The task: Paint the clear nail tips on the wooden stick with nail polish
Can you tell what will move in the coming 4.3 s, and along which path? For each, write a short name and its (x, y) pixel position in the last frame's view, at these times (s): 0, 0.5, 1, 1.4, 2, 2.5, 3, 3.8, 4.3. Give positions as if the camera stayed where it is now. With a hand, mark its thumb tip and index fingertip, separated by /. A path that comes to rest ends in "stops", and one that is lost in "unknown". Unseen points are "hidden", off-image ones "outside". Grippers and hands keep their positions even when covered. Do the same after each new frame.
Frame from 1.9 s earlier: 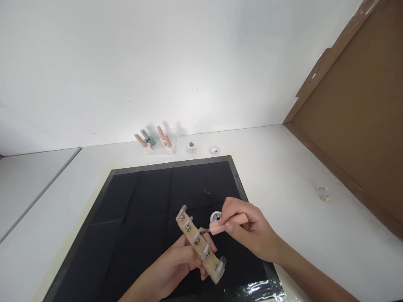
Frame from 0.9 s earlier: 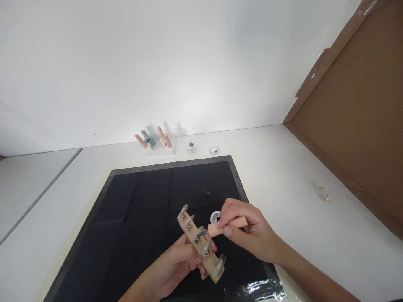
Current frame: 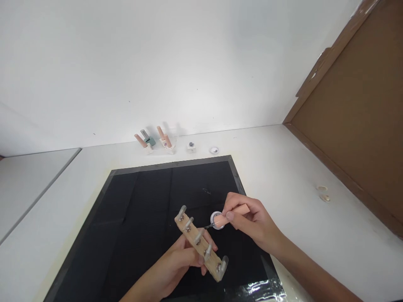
wooden stick with clear nail tips: (200, 243) (192, 232) (189, 230) (189, 230) (187, 228) (189, 234) (192, 235) stops
nail polish brush with peach cap: (229, 216) (229, 217) (229, 218) (229, 219) (229, 220) (236, 216) (244, 230) (240, 235) (242, 232)
left hand: (204, 263)/(214, 251) (204, 240)/(206, 229) (203, 239)/(206, 228) (203, 238)/(205, 227) (200, 239)/(203, 227) (203, 247)/(205, 231) (211, 245)/(208, 236) (211, 249)/(207, 239) (215, 250)/(209, 238)
right hand: (224, 211)/(224, 221) (226, 213)/(219, 208) (227, 211)/(226, 217) (227, 213)/(226, 219) (226, 220)/(225, 223) (232, 216)/(233, 219) (237, 229)/(245, 233) (236, 233)/(243, 240) (238, 231)/(244, 237)

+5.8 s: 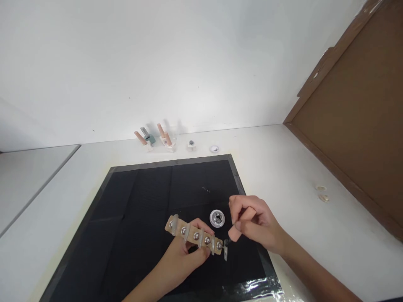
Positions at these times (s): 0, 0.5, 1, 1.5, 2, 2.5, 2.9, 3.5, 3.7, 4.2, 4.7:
wooden stick with clear nail tips: (195, 237) (196, 237) (193, 233) (192, 228) (190, 228) (190, 229) (190, 225) (189, 226) (190, 225) (189, 227) (189, 228)
nail polish brush with peach cap: (241, 226) (239, 219) (238, 218) (234, 224) (234, 224) (234, 220) (233, 226) (235, 218) (231, 228) (234, 220) (235, 216)
left hand: (212, 249)/(210, 238) (210, 250)/(211, 239) (204, 251)/(209, 236) (202, 241)/(206, 229) (200, 240)/(205, 229) (200, 241)/(205, 231) (198, 236)/(203, 226) (195, 238)/(202, 228) (197, 234)/(203, 225) (196, 237)/(202, 227) (196, 239)/(201, 228)
right hand: (241, 224)/(241, 229) (239, 219)/(239, 224) (237, 215)/(239, 222) (230, 221)/(233, 229) (231, 219)/(235, 227) (229, 214)/(234, 221) (230, 224)/(232, 229) (232, 215)/(235, 222) (229, 227)/(229, 230) (231, 215)/(235, 223) (231, 210)/(235, 218)

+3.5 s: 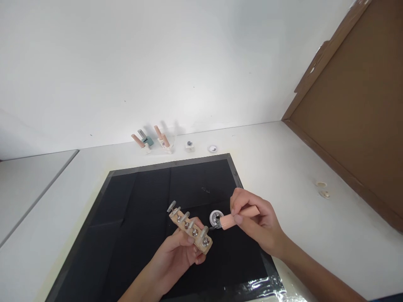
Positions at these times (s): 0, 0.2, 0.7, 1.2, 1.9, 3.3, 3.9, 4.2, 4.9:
wooden stick with clear nail tips: (189, 228) (190, 226) (189, 229) (189, 230) (190, 230) (191, 233) (193, 238) stops
nail polish brush with peach cap: (236, 218) (231, 229) (235, 220) (235, 216) (234, 225) (235, 218) (234, 205) (236, 205) (240, 221)
left hand: (195, 240)/(202, 229) (197, 236)/(203, 226) (196, 239)/(203, 229) (196, 241)/(202, 229) (198, 242)/(205, 232) (200, 249)/(205, 235) (212, 249)/(209, 239) (215, 244)/(213, 240) (214, 247)/(213, 240)
right hand: (232, 214)/(235, 222) (229, 227)/(230, 231) (232, 215)/(235, 223) (231, 210)/(236, 218) (230, 221)/(234, 227) (229, 211)/(235, 219) (234, 203)/(232, 196) (236, 201)/(235, 201) (238, 219)/(244, 224)

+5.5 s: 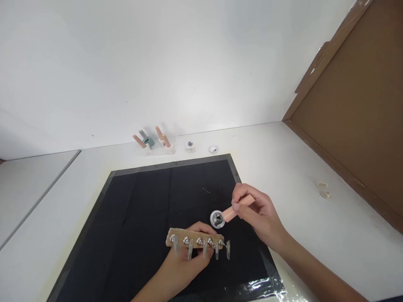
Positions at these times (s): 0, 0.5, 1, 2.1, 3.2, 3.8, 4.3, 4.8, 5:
wooden stick with clear nail tips: (197, 240) (198, 240) (199, 240) (198, 243) (173, 273) (165, 275) (169, 263) (172, 255) (176, 253)
nail polish brush with peach cap: (236, 210) (237, 211) (237, 210) (240, 204) (233, 208) (228, 212) stops
left hand: (212, 246)/(216, 242) (213, 246)/(216, 242) (215, 249)/(216, 241) (199, 241)/(201, 229) (183, 247)/(186, 267) (177, 249)/(179, 268) (177, 242)/(178, 258) (180, 234)/(179, 248) (181, 234)/(180, 247)
right hand: (233, 202)/(236, 210) (232, 203)/(237, 211) (232, 203)/(238, 210) (238, 196)/(241, 204) (230, 200)/(234, 207) (225, 204)/(227, 212) (222, 204)/(224, 212) (223, 203)/(225, 211) (224, 202)/(227, 210)

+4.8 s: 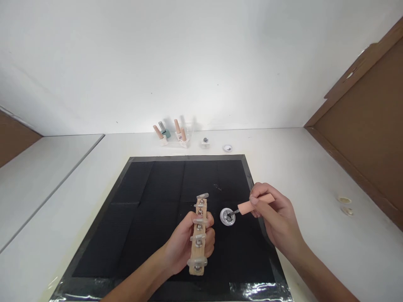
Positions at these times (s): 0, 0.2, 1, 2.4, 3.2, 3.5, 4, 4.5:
wooden stick with clear nail tips: (199, 234) (203, 233) (211, 235) (228, 238) stops
nail polish brush with peach cap: (253, 205) (254, 204) (256, 203) (250, 217) (251, 217) (251, 213) (251, 215) (250, 217)
left hand: (205, 218)/(205, 230) (207, 218)/(207, 229) (212, 227)/(215, 230) (233, 228)/(228, 231) (232, 234)/(228, 234) stops
right hand: (250, 197)/(253, 204) (251, 196)/(254, 203) (253, 195)/(256, 202) (243, 209)/(247, 217) (245, 206)/(250, 216) (244, 201)/(251, 212) (244, 203)/(250, 214) (243, 205)/(248, 216)

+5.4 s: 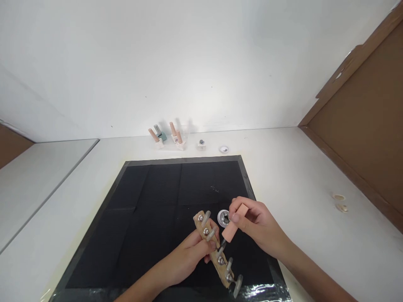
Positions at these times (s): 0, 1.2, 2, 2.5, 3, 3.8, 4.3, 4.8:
wooden stick with clear nail tips: (215, 248) (215, 250) (214, 250) (209, 241) (211, 236) (210, 239) (209, 240) (211, 237)
nail polish brush with peach cap: (234, 225) (233, 226) (235, 221) (239, 221) (237, 231) (239, 221) (239, 216) (238, 230)
left hand: (218, 243)/(216, 241) (222, 244)/(218, 242) (220, 245)/(215, 243) (213, 239)/(211, 243) (213, 232)/(213, 237) (213, 235)/(211, 243) (212, 237)/(211, 242) (212, 233)/(212, 238)
right hand: (227, 212)/(232, 223) (226, 212)/(233, 225) (228, 206)/(234, 220) (233, 207)/(239, 220) (230, 224)/(238, 235) (233, 209)/(238, 223) (234, 205)/(238, 219) (230, 222)/(238, 232)

